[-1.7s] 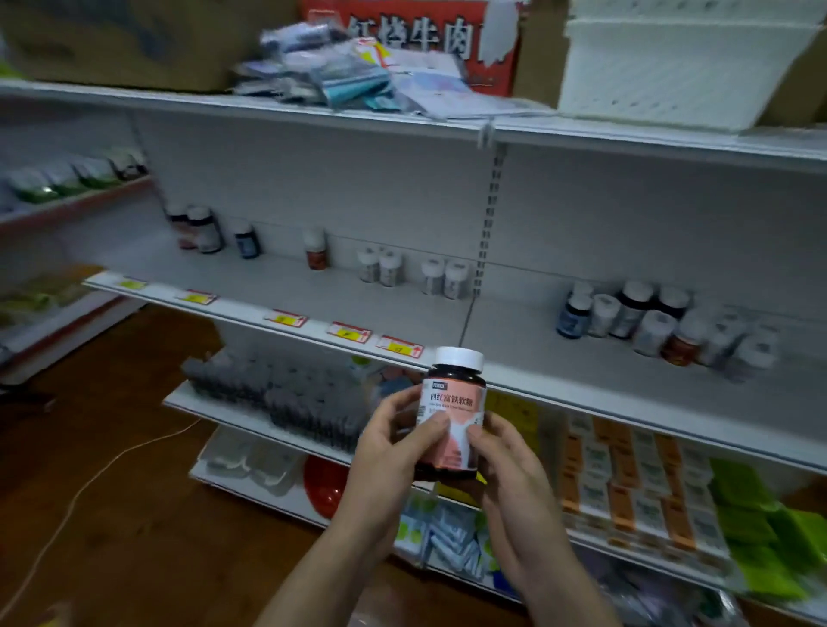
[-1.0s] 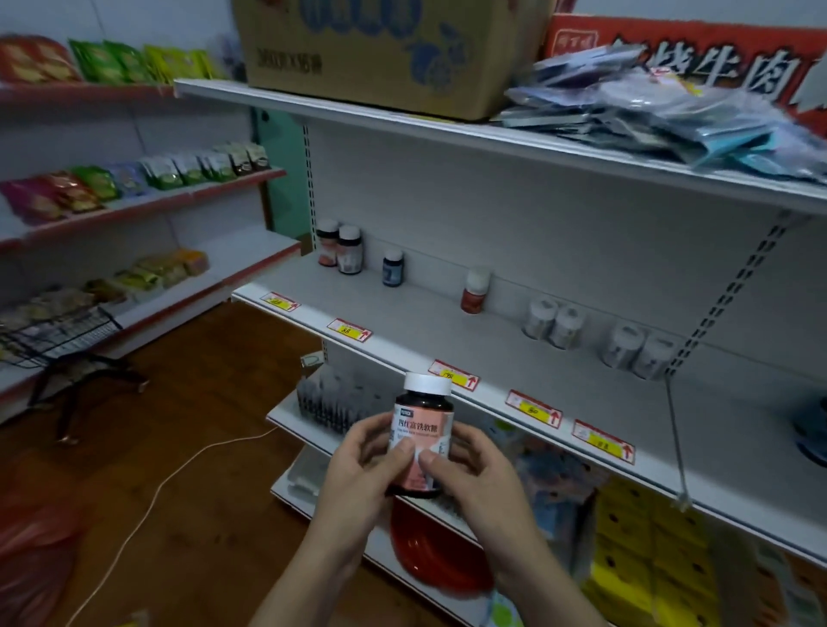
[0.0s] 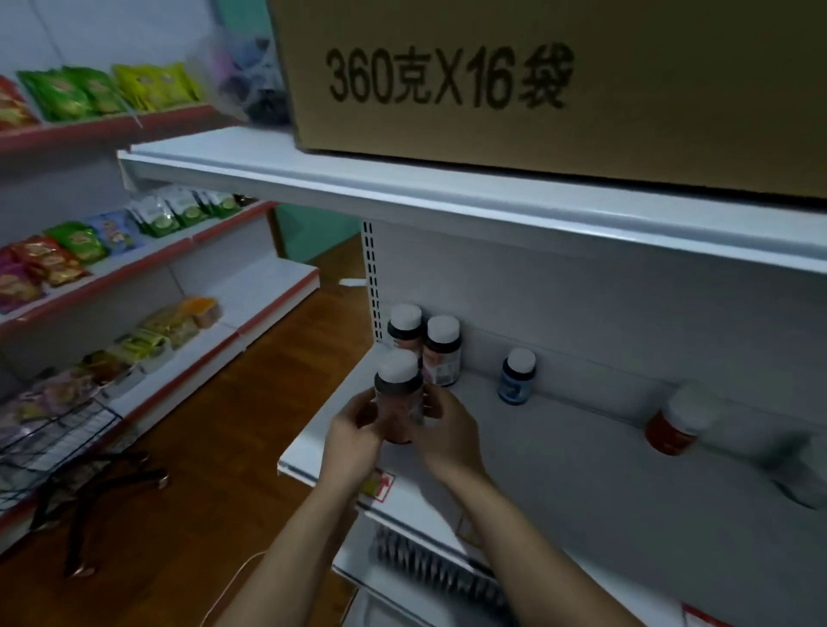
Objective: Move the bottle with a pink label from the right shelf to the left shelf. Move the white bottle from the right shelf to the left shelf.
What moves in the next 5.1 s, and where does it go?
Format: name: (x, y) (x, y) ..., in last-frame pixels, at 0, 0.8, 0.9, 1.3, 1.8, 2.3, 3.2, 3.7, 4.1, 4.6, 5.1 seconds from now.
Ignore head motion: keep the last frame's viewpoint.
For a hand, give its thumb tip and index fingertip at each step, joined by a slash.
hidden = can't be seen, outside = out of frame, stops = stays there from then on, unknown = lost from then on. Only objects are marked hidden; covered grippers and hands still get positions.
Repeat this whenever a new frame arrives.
dark bottle with pink label: (398, 396) (393, 368) (391, 365) stops
left hand: (388, 405)/(380, 389) (372, 369)/(373, 361) (367, 374)/(363, 360) (463, 461)/(463, 433) unknown
right hand: (395, 409)/(409, 391) (363, 366)/(382, 349) (372, 373)/(389, 358) (514, 497)/(544, 471) unknown

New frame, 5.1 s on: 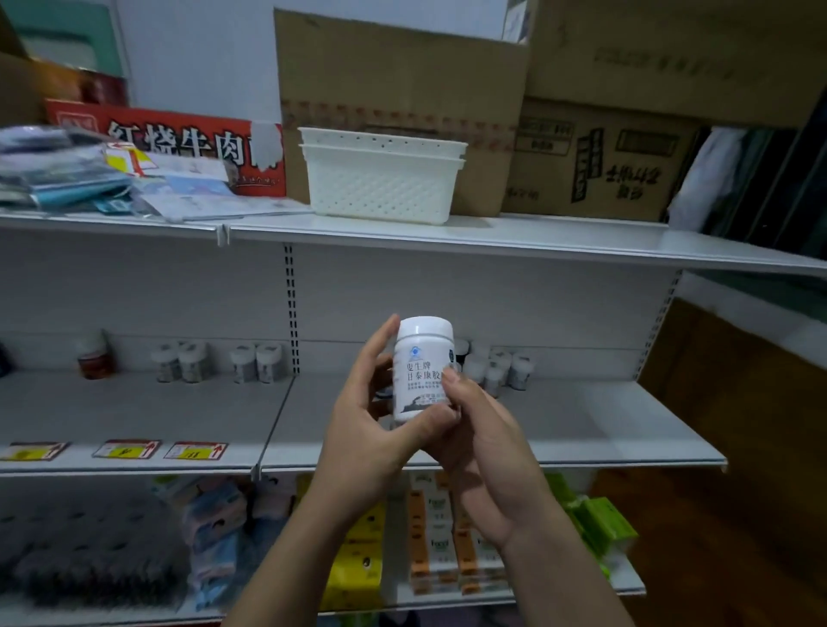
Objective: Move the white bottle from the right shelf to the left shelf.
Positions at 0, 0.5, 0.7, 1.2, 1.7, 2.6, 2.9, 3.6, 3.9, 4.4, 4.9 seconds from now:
white bottle with grey print: (424, 370) (528, 367) (562, 372) (601, 387) (608, 409) (498, 466) (327, 489) (101, 497) (169, 428) (227, 384) (237, 375)
left hand: (458, 421)/(408, 318) (581, 414)/(522, 317) (598, 412)/(540, 324) (636, 428)/(588, 343) (645, 449)/(604, 368) (512, 497)/(482, 425) (334, 527)/(305, 451) (87, 522)/(64, 470) (159, 441)/(154, 416) (215, 387)/(217, 376) (214, 378)/(210, 367)
right hand: (437, 375)/(410, 366) (553, 385)/(520, 355) (584, 398)/(571, 348) (634, 408)/(594, 364) (638, 439)/(608, 392) (527, 502)/(510, 446) (339, 533)/(344, 469) (92, 520)/(114, 472) (164, 444)/(180, 415) (215, 387)/(225, 376) (231, 389)/(253, 380)

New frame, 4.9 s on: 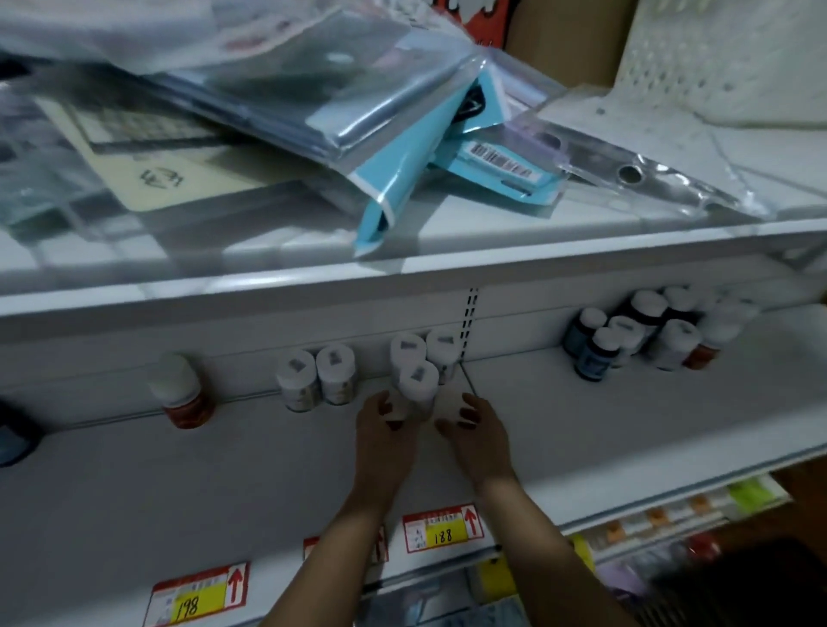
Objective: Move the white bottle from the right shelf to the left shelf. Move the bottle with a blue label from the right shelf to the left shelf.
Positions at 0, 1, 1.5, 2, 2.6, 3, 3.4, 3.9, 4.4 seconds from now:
dark bottle with blue label: (597, 354) (603, 357) (595, 379) (737, 430) outside outside outside outside outside
left hand: (418, 414)/(411, 400) (646, 379)/(622, 351) (635, 385)/(625, 369) outside/(752, 389) outside outside outside outside outside
right hand: (437, 420)/(453, 398) (663, 392)/(656, 378) (636, 381)/(620, 372) (807, 462)/(803, 418) outside outside outside outside outside

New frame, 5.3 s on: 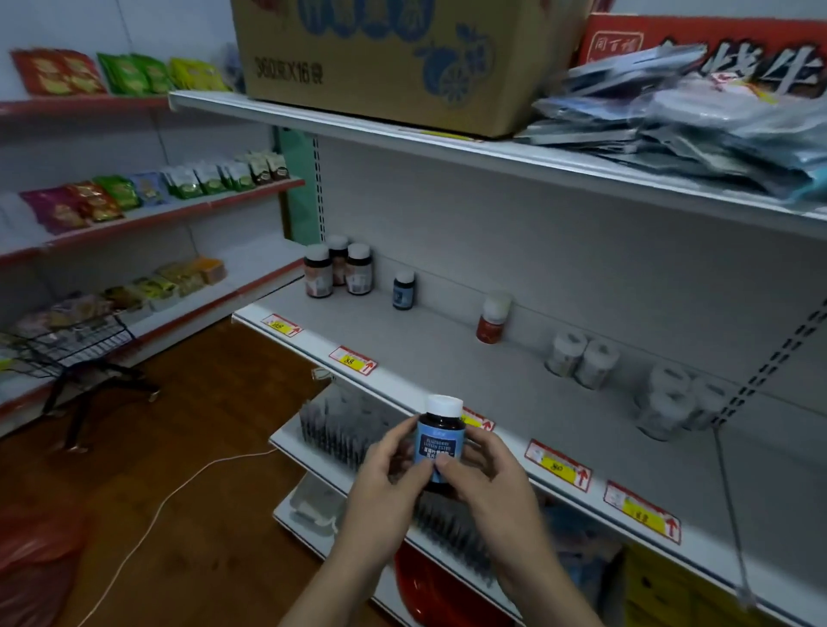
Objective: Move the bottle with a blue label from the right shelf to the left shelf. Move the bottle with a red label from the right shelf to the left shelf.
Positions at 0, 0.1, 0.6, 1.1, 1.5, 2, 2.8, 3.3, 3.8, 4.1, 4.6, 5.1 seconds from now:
dark bottle with blue label: (439, 442) (431, 410) (413, 322) (421, 307) (423, 297) stops
left hand: (430, 457)/(425, 415) (418, 422)/(417, 391) (404, 323)/(405, 314) (403, 307)/(414, 302) (396, 298)/(398, 290) (419, 318)/(428, 305) outside outside outside outside outside outside
right hand: (435, 461)/(447, 426) (427, 424)/(440, 397) (407, 321)/(418, 309) (411, 303)/(422, 300) (416, 306)/(424, 303) (432, 324)/(449, 314) outside outside outside outside outside outside

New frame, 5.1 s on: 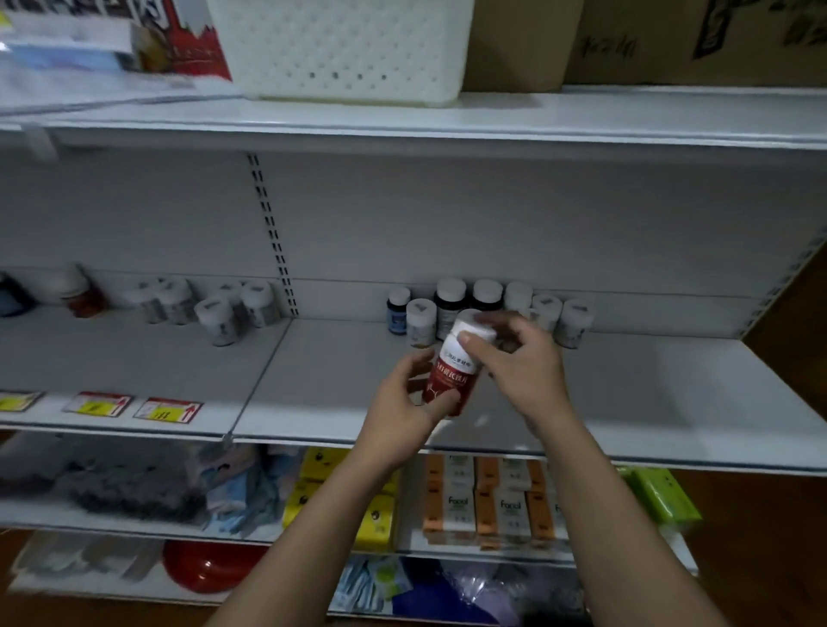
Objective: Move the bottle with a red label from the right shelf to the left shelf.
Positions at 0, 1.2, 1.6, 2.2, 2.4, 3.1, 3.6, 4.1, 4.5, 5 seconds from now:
white bottle with red label: (459, 363) (376, 490) (478, 443) (504, 428) (459, 440) (46, 468) outside outside (61, 300) (104, 291)
left hand: (458, 391)/(437, 347) (373, 584)/(342, 434) (522, 539)/(468, 393) (538, 472)/(494, 377) (474, 472)/(433, 386) (26, 500)/(22, 460) outside outside (23, 321)/(34, 307) (10, 324)/(32, 312)
right hand: (462, 335)/(473, 320) (386, 626)/(399, 472) (522, 519)/(525, 421) (551, 475)/(541, 404) (489, 478)/(493, 412) (35, 497)/(50, 440) outside outside (47, 313)/(61, 303) (76, 302)/(101, 298)

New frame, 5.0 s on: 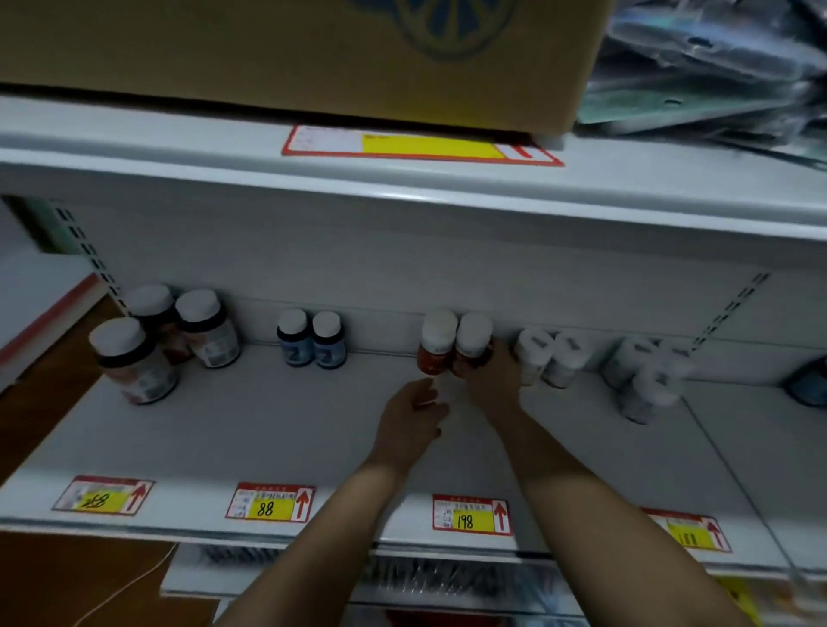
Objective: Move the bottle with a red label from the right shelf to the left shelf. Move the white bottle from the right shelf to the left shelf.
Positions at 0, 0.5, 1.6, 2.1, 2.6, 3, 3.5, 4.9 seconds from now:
left hand: (444, 406)/(433, 381) (503, 441)/(506, 404) outside outside outside outside outside unknown
right hand: (454, 360)/(469, 352) (590, 466)/(635, 441) outside outside outside outside outside unknown

